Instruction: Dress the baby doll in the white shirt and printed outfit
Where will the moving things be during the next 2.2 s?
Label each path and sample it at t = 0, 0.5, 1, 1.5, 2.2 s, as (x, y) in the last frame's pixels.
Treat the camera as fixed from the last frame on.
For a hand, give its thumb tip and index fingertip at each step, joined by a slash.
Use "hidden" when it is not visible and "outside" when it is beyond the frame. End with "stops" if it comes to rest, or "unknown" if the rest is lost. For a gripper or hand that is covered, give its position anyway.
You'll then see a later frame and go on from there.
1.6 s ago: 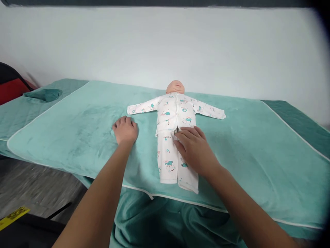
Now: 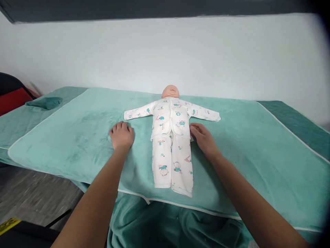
baby doll in white printed outfit: (171, 132) (170, 132) (171, 125) stops
left hand: (129, 128)/(129, 124) (148, 125)/(149, 121) (160, 117)/(156, 109) (140, 116)/(134, 108) (134, 115)/(129, 109)
right hand: (192, 127)/(189, 127) (189, 118)/(186, 121) (185, 120)/(184, 112) (196, 117)/(203, 108) (217, 116)/(218, 112)

